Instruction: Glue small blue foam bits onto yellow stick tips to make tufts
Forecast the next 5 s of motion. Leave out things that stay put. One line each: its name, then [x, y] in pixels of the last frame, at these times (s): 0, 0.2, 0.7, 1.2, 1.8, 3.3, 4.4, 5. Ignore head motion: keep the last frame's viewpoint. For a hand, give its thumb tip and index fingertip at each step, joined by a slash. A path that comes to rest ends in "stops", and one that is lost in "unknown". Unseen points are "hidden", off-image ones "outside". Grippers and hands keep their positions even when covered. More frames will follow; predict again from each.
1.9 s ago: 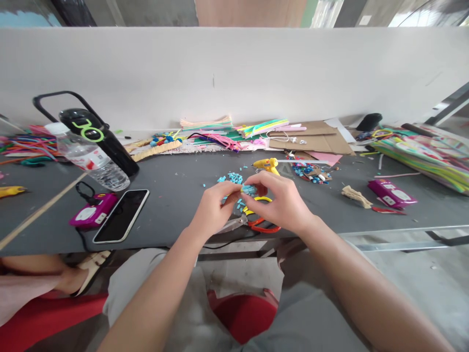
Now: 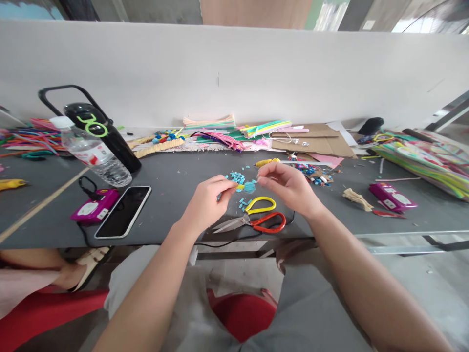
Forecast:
yellow stick with blue foam tuft: [245, 187] [244, 185] [240, 181] [237, 180] [227, 167] [225, 169] [247, 188] [247, 191]
left hand: [235, 189]/[240, 191] [235, 188]/[240, 190] [232, 186]/[235, 191] [229, 187]/[233, 191] [244, 185]/[239, 181] [244, 186]/[237, 185] [246, 189]/[240, 199] [248, 190]/[241, 201]
right hand: [259, 181]/[259, 178] [263, 173]/[265, 179] [267, 171]/[263, 178] [261, 186]/[262, 180] [259, 187]/[250, 177] [260, 184]/[247, 177] [255, 189]/[248, 181] [251, 191]/[247, 187]

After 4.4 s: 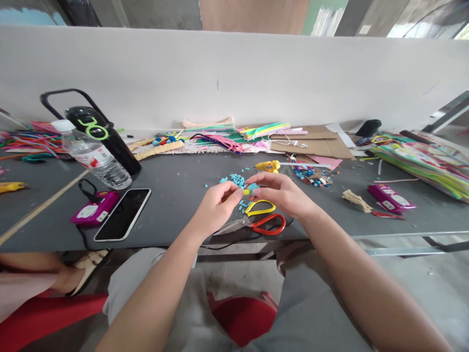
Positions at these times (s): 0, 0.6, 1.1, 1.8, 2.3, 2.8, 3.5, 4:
right hand: [255, 191]/[248, 183] [251, 193]/[247, 189] [254, 190]/[247, 188] [255, 187]/[246, 185] [250, 194]/[246, 193] [253, 185]/[246, 186] [250, 194]/[246, 194] [251, 190]/[245, 188]

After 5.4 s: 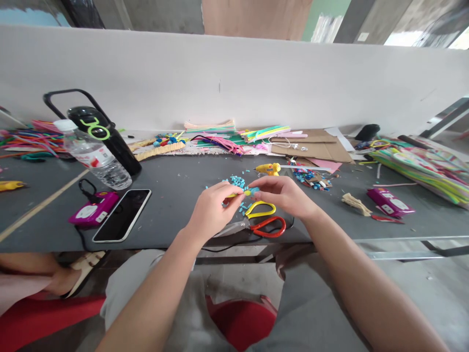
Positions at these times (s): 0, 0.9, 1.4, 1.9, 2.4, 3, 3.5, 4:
yellow stick with blue foam tuft: [246, 193] [245, 192] [240, 190] [244, 192] [245, 192] [208, 178] [226, 174] [228, 176]
left hand: [243, 196]/[245, 197] [243, 198]/[245, 198] [236, 193]/[244, 193] [237, 194]/[243, 194] [239, 196]/[244, 197] [208, 187]/[205, 193] [221, 177]/[218, 186] [225, 178]/[221, 187]
right hand: [254, 196]/[249, 189] [250, 198]/[246, 182] [246, 203]/[242, 183] [245, 200]/[241, 187] [243, 201]/[241, 186] [258, 194]/[258, 198] [243, 182]/[244, 182] [271, 178]/[283, 182]

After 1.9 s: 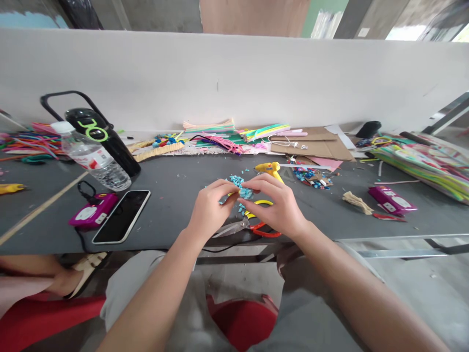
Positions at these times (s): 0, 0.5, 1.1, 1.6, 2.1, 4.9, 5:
yellow stick with blue foam tuft: [242, 193] [243, 192] [207, 178] [225, 175] stops
yellow hot glue gun: [270, 169] [270, 169] [270, 169] [270, 169] [270, 169] [256, 176] [257, 176]
left hand: [235, 194]/[241, 194] [237, 196]/[242, 197] [206, 188]/[204, 193] [219, 177]/[217, 186] [223, 178]/[220, 187] stops
right hand: [243, 201]/[238, 187] [241, 202]/[239, 186] [257, 194]/[257, 197] [242, 182]/[243, 182] [270, 177]/[283, 181] [255, 190]/[255, 193] [255, 189]/[255, 193]

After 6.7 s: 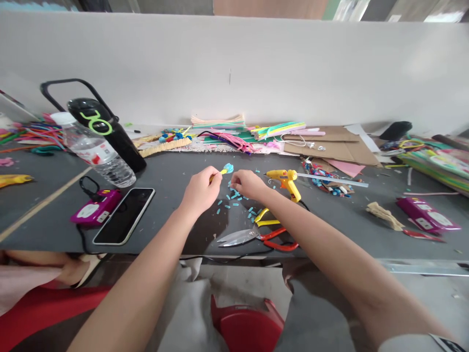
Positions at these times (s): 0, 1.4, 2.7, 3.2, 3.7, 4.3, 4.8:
yellow stick with blue foam tuft: [225, 171] [251, 175] [256, 180] [257, 183] [258, 186] stops
left hand: [221, 175]/[220, 183] [254, 183]/[255, 189] [255, 186]/[258, 195] [255, 190]/[252, 205] [256, 196]/[255, 205] stops
right hand: [233, 186]/[233, 186] [258, 183]/[261, 190] [266, 184]/[266, 187] [265, 186]/[265, 188] [265, 185]/[267, 188] [265, 190]/[263, 188] [265, 187]/[262, 187]

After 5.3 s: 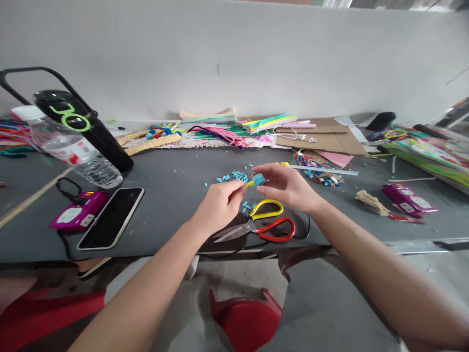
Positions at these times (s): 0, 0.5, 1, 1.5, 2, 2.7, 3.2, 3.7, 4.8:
yellow stick with blue foam tuft: [253, 182] [254, 184] [248, 181] [236, 171] [233, 169] [232, 171] [236, 172] stops
yellow hot glue gun: [281, 165] [281, 165] [281, 165] [281, 165] [281, 165] [281, 166] [275, 176] stops
left hand: [247, 189]/[244, 201] [248, 191]/[239, 205] [244, 187]/[237, 202] [233, 176]/[236, 186] [230, 173]/[235, 183] [229, 175]/[233, 185] [233, 175]/[236, 188] stops
right hand: [258, 191]/[252, 173] [257, 188]/[254, 180] [259, 190]/[254, 170] [260, 183]/[269, 195] [286, 191]/[305, 198] [272, 178]/[273, 178] [267, 187]/[265, 190] [265, 188]/[265, 191] [267, 188]/[270, 192]

